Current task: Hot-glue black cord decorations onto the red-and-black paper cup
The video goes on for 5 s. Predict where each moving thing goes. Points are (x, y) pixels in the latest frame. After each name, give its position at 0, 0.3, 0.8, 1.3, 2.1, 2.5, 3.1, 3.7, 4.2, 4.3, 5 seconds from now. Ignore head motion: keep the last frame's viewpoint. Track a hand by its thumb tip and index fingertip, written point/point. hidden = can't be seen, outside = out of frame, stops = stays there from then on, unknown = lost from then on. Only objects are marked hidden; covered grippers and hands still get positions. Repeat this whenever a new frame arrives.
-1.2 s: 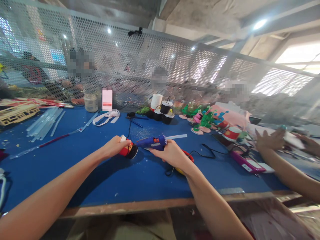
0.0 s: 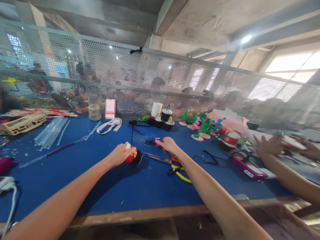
red-and-black paper cup: (133, 155) (135, 156) (137, 158) (136, 157) (140, 157) (141, 157) (136, 150) (132, 147) (131, 146) (131, 146) (128, 143)
thin black cord: (132, 136) (139, 132) (141, 146) (144, 146) (145, 146) (143, 141) (135, 134) (134, 132) (134, 132) (134, 132) (135, 136)
left hand: (137, 148)/(128, 156) (138, 149)/(129, 157) (142, 151)/(135, 157) (140, 148)/(138, 154) (143, 151)/(137, 159) (142, 152)/(136, 160) (137, 145)/(136, 152) (133, 140)/(132, 146) (131, 137)/(132, 142) (131, 137)/(132, 142) (126, 134)/(128, 137)
right hand: (155, 141)/(162, 146) (143, 138)/(148, 146) (139, 139)/(141, 144) (146, 135)/(147, 141) (143, 138)/(147, 144) (141, 141)/(145, 147) (144, 138)/(149, 152) (149, 151)/(152, 154) (141, 148)/(143, 152) (143, 148)/(143, 152) (139, 156)/(149, 157)

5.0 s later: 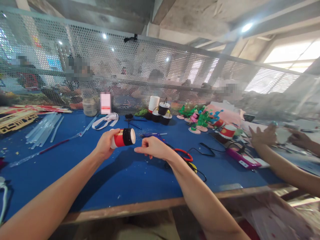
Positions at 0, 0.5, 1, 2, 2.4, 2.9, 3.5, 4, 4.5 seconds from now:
red-and-black paper cup: (123, 138) (124, 140) (128, 143) (132, 150) (132, 151) (132, 151) (129, 149) stops
blue hot glue gun: (154, 135) (154, 135) (154, 135) (154, 135) (154, 135) (153, 136) (151, 140) (150, 144) (149, 147)
left hand: (121, 129)/(123, 132) (123, 131)/(123, 137) (130, 137)/(130, 143) (136, 142)/(130, 151) (136, 144)/(127, 151) (135, 144)/(127, 153) (132, 140)/(128, 150) stops
right hand: (135, 151)/(145, 151) (136, 175)/(138, 174) (137, 142)/(140, 146) (141, 137)/(134, 138) (151, 130)/(149, 132) (156, 141)/(158, 142) (149, 147)/(149, 149) (150, 152)/(156, 158) (150, 154)/(156, 159)

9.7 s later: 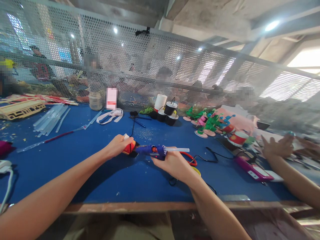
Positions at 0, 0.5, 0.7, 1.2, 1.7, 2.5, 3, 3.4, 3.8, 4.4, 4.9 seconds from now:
red-and-black paper cup: (130, 147) (130, 147) (132, 148) (133, 147) (132, 147) (134, 146) (138, 150) (135, 148) (136, 152) (140, 153) (140, 151)
blue hot glue gun: (154, 151) (156, 146) (157, 143) (157, 142) (156, 142) (160, 133) (168, 138) stops
thin black cord: (134, 127) (134, 127) (134, 127) (134, 127) (134, 127) (134, 127) (136, 126) (146, 137) (147, 138) (147, 137) (143, 135)
left hand: (134, 138)/(127, 147) (134, 139)/(127, 147) (135, 139)/(127, 148) (135, 140)/(127, 148) (136, 139)/(127, 148) (138, 142)/(124, 149) (140, 147)/(133, 156) (139, 141)/(136, 147) (139, 144)/(133, 151) (142, 147)/(133, 155) (141, 148)/(131, 155)
right hand: (156, 156)/(162, 160) (156, 154)/(160, 159) (155, 150)/(159, 155) (155, 148)/(159, 155) (155, 149)/(160, 155) (158, 134)/(164, 139) (134, 131)/(134, 137) (149, 125)/(150, 130) (150, 125)/(151, 130) (145, 129)/(147, 134) (140, 135)/(144, 140)

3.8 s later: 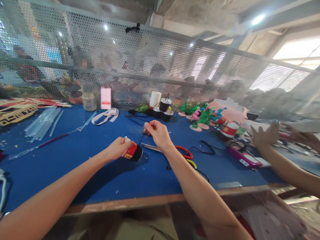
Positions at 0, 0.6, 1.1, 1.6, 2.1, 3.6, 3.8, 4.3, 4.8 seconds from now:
red-and-black paper cup: (133, 151) (136, 151) (137, 149) (134, 147) (133, 138) (131, 146) (131, 145) (129, 146) (128, 146)
blue hot glue gun: (162, 135) (162, 135) (162, 135) (162, 135) hidden (156, 135) (156, 130) (153, 133) (150, 140)
thin black cord: (142, 136) (142, 135) (139, 134) (136, 128) (130, 125) stops
left hand: (135, 142)/(130, 149) (138, 146)/(130, 154) (138, 146)/(128, 154) (134, 141)/(131, 149) (134, 138)/(134, 144) (135, 140)/(127, 149) (134, 139)/(126, 147) (131, 136)/(127, 145) (130, 136)/(128, 143)
right hand: (145, 123)/(147, 128) (141, 127)/(143, 132) (136, 133)/(140, 138) (132, 138)/(137, 142) (143, 128)/(138, 135) (160, 139)/(161, 139) (159, 136)/(158, 133) (150, 142)/(149, 144) (149, 149)/(155, 155)

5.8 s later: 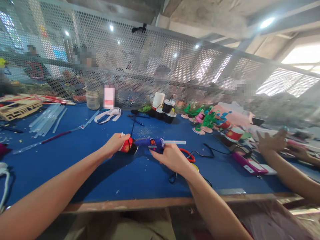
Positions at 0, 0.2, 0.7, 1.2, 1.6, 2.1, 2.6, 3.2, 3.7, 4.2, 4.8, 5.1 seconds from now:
blue hot glue gun: (151, 143) (150, 145) (151, 143) (152, 140) (153, 140) (154, 139) (153, 143) (155, 138) (154, 137) (156, 138) (156, 138) (155, 141)

